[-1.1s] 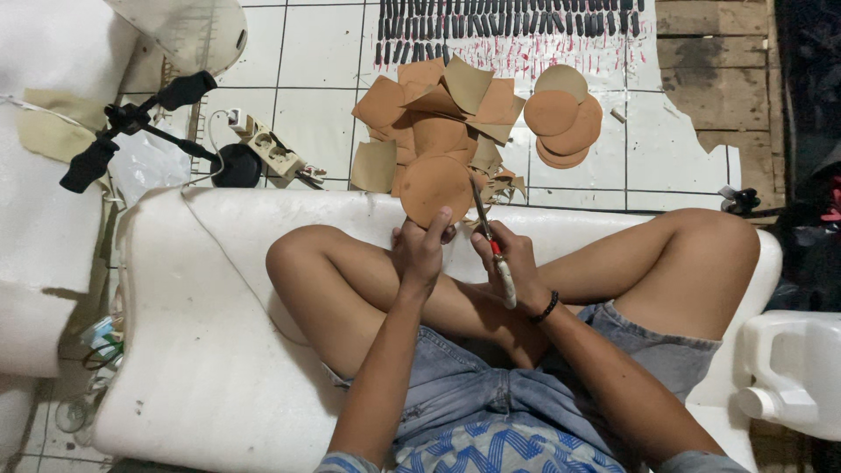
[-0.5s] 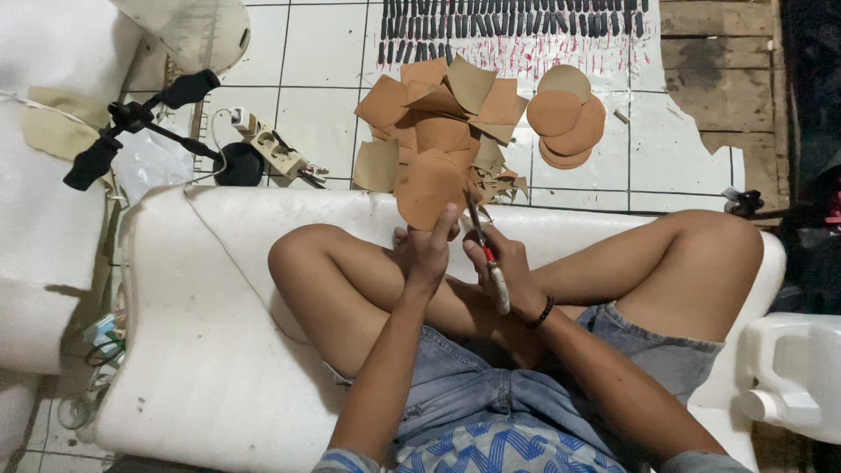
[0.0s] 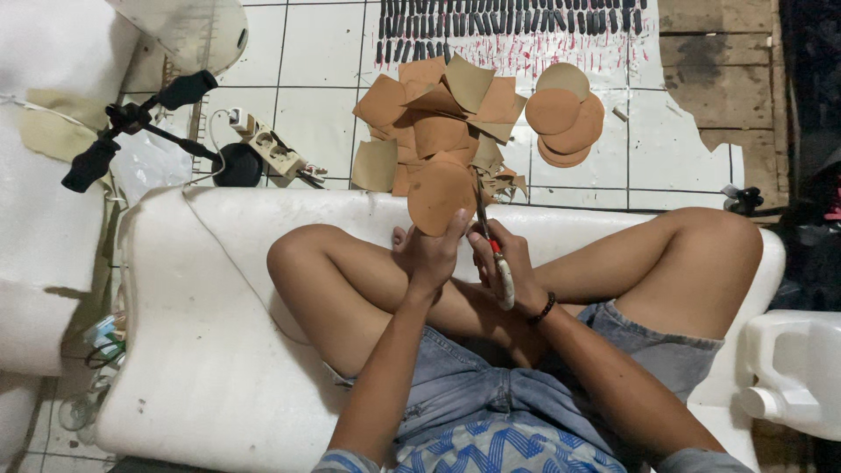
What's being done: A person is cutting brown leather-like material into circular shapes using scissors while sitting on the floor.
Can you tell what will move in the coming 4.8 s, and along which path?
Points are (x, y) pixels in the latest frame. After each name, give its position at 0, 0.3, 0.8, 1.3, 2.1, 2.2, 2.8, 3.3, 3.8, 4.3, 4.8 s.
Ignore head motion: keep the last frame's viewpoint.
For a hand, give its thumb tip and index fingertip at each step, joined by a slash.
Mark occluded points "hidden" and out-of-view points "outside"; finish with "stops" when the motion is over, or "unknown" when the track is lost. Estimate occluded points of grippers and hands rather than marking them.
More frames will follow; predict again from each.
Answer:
left hand: (464, 210)/(449, 223) (466, 205)/(459, 229) (456, 205)/(459, 222) (448, 198)/(452, 230) (466, 208)/(443, 217) (464, 207)/(455, 222) (453, 201)/(451, 218) (454, 202)/(456, 221) (467, 214)/(461, 201) (461, 213)/(457, 207) (455, 205)/(450, 209)

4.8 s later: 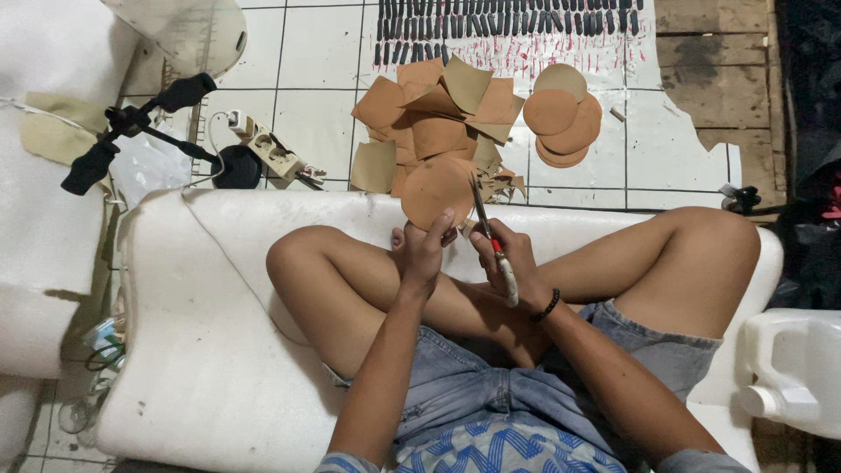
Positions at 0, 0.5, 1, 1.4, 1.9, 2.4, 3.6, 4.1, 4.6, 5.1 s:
left hand: (454, 207)/(449, 210) (444, 208)/(431, 207) (468, 198)/(448, 213) (468, 210)/(456, 206) (465, 203)/(445, 211) (450, 199)/(448, 224) (461, 210)/(448, 208) (454, 205)/(447, 226) (447, 205)/(445, 223) (454, 206)/(452, 228)

